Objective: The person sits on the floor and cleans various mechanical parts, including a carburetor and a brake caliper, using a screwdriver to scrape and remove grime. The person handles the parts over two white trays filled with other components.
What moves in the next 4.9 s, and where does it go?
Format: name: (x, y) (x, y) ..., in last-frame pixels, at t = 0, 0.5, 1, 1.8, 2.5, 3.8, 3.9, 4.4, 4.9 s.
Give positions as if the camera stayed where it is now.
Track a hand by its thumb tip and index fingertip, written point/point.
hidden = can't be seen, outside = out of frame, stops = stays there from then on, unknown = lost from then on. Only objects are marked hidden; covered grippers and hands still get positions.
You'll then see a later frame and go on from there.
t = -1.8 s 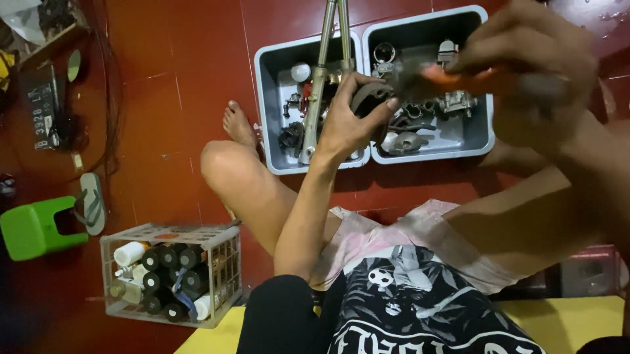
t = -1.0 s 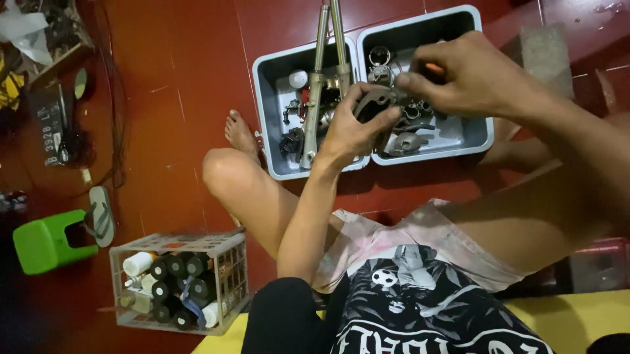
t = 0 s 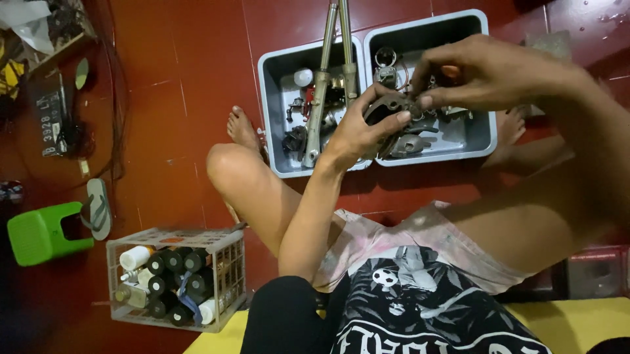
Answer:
metal brake caliper: (390, 113) (391, 113) (385, 109) (384, 118) (396, 122) (369, 91) (367, 89) (370, 95) (372, 94)
orange-handled paintbrush: (453, 72) (454, 69) (452, 68) (432, 74) (469, 79) (425, 78) (400, 101) (447, 103) (421, 101)
left hand: (406, 119)/(398, 103) (406, 120)/(394, 100) (402, 113)/(393, 96) (369, 84)/(395, 91) (377, 85)/(406, 92) (343, 83)/(361, 63) (339, 84)/(357, 63) (351, 82)/(352, 63) (342, 86)/(360, 63)
right hand: (422, 107)/(419, 100) (420, 96)/(437, 98) (428, 80)/(433, 82) (463, 87)/(440, 77) (506, 46)/(476, 71) (432, 78)/(424, 80) (412, 100)/(404, 96) (449, 89)/(444, 105) (384, 109)/(389, 92)

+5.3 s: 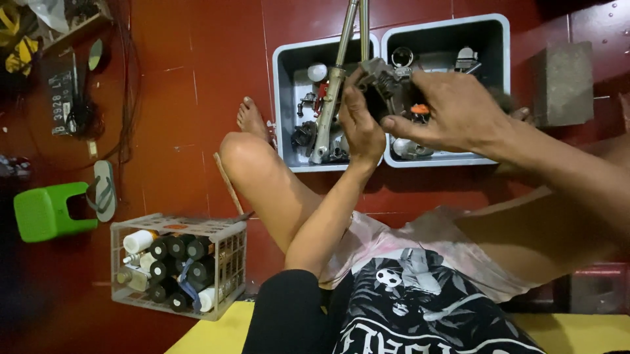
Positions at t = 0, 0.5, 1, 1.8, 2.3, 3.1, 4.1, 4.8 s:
metal brake caliper: (384, 90) (394, 98) (392, 98) (383, 96) (394, 92) (371, 114) (402, 92) (392, 95)
orange-handled paintbrush: (425, 109) (436, 111) (435, 105) (472, 99) (466, 95) (458, 88) (437, 96) (503, 68)
left hand: (349, 90)/(370, 66) (350, 85)/(381, 71) (348, 82)/(365, 63) (355, 89)/(373, 69) (365, 82)/(385, 67) (322, 131)/(370, 86) (372, 76)/(397, 69) (367, 87)/(377, 82)
right hand: (386, 125)/(414, 108) (389, 144)/(423, 98) (398, 142)/(424, 92) (400, 107)/(406, 114) (408, 96)/(414, 113) (368, 147)/(425, 97) (423, 107)/(424, 101) (516, 47)/(514, 31)

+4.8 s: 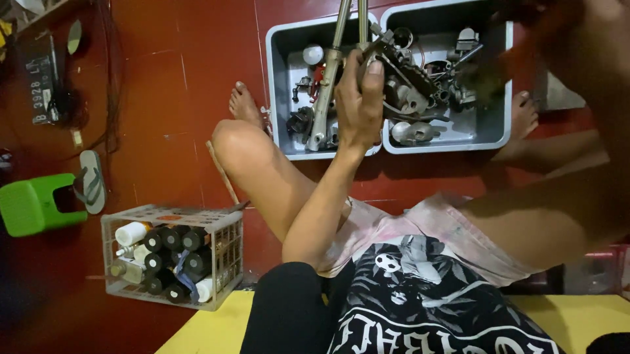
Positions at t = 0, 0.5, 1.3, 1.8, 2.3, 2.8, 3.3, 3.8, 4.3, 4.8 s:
metal brake caliper: (399, 79) (373, 75) (375, 77) (378, 80) (391, 87) (387, 80) (386, 93) (394, 95) (396, 96) (402, 99)
orange-handled paintbrush: (512, 49) (489, 93) (502, 61) (501, 57) (512, 40) (458, 81) (461, 112) (447, 130) (464, 124) (505, 93)
left hand: (373, 69)/(381, 65) (337, 61)/(369, 54) (347, 66)/(394, 79) (346, 69)/(397, 86) (356, 63)/(385, 68) (368, 73)/(379, 65) (374, 96)/(376, 76) (386, 90)/(386, 78) (390, 87)/(391, 88) (374, 74)/(396, 82)
right hand: (527, 26)/(526, 8) (527, 34)/(487, 74) (518, 56)/(508, 37) (512, 45)/(503, 38) (511, 36)/(499, 36) (454, 67)/(475, 84) (476, 128)/(462, 128) (444, 131)/(402, 98) (450, 132)/(417, 103) (549, 82)/(486, 61)

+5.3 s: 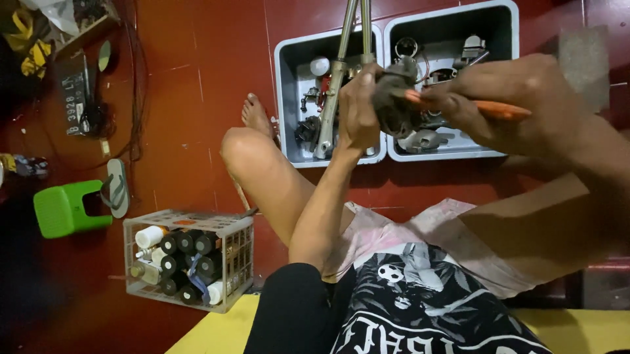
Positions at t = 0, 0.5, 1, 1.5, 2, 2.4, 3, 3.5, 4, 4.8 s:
metal brake caliper: (396, 100) (386, 98) (374, 101) (369, 90) (391, 88) (398, 85) (385, 78) (375, 94) (365, 107) (385, 105)
orange-handled paintbrush: (443, 101) (464, 84) (413, 108) (418, 105) (433, 76) (504, 16) (460, 43) (456, 71) (475, 84) (423, 116)
left hand: (369, 81)/(390, 92) (347, 73)/(380, 69) (336, 83)/(361, 62) (333, 68)/(366, 65) (350, 67)/(396, 61) (370, 67)/(379, 64) (350, 58)/(365, 52) (342, 65)/(371, 60) (336, 73)/(394, 58) (345, 103)/(356, 70)
right hand: (452, 101)/(447, 102) (487, 74)/(451, 74) (431, 116)/(405, 100) (430, 108)/(412, 101) (449, 79)/(431, 68) (531, 2)/(496, 6) (466, 44)/(453, 28) (454, 75)/(441, 68) (480, 78)/(482, 91) (393, 142)/(416, 109)

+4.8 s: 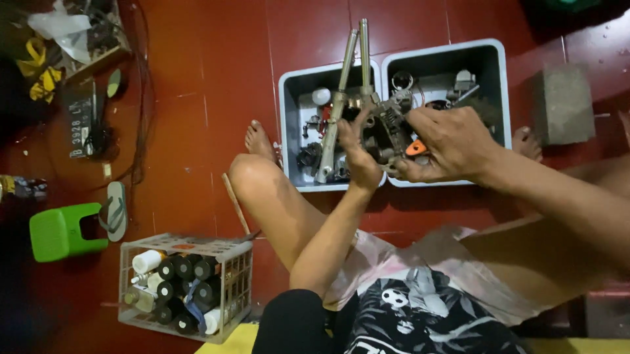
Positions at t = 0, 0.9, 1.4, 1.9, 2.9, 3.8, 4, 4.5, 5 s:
metal brake caliper: (389, 133) (385, 126) (391, 128) (395, 130) (399, 145) (391, 139) (400, 146) (406, 152) (407, 157)
orange-handled paintbrush: (425, 144) (421, 131) (491, 84) (451, 123) (455, 121) (489, 108) (475, 119) (464, 114) (477, 117)
left hand: (352, 130)/(361, 101) (365, 114)/(385, 98) (366, 95)/(404, 102) (371, 93)/(403, 94) (388, 109)/(413, 118) (373, 102)/(406, 116) (396, 111)/(421, 121) (421, 136)/(424, 119) (426, 148)/(432, 136)
right hand: (397, 168)/(418, 137) (399, 141)/(416, 147) (465, 61)/(447, 75) (464, 142)/(441, 120) (474, 116)/(446, 114) (471, 101)/(460, 106) (439, 123)/(422, 100) (427, 123)/(456, 128) (444, 133)/(446, 128)

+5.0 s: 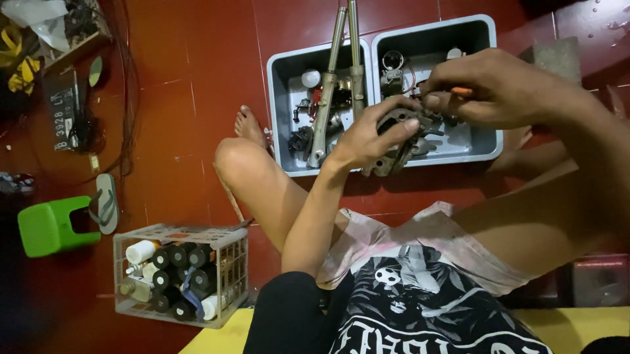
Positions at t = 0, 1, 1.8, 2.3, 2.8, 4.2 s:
orange-handled paintbrush: (465, 91) (456, 102) (445, 114) (445, 109) (448, 108) (451, 106)
left hand: (414, 125)/(421, 113) (421, 138)/(421, 120) (428, 146)/(419, 118) (424, 141)/(416, 118) (423, 141)/(418, 118) (414, 141)/(409, 110)
right hand: (432, 110)/(434, 104) (426, 124)/(451, 122) (423, 129)/(438, 128) (417, 122)/(439, 123) (434, 125)/(443, 120) (423, 137)/(426, 114)

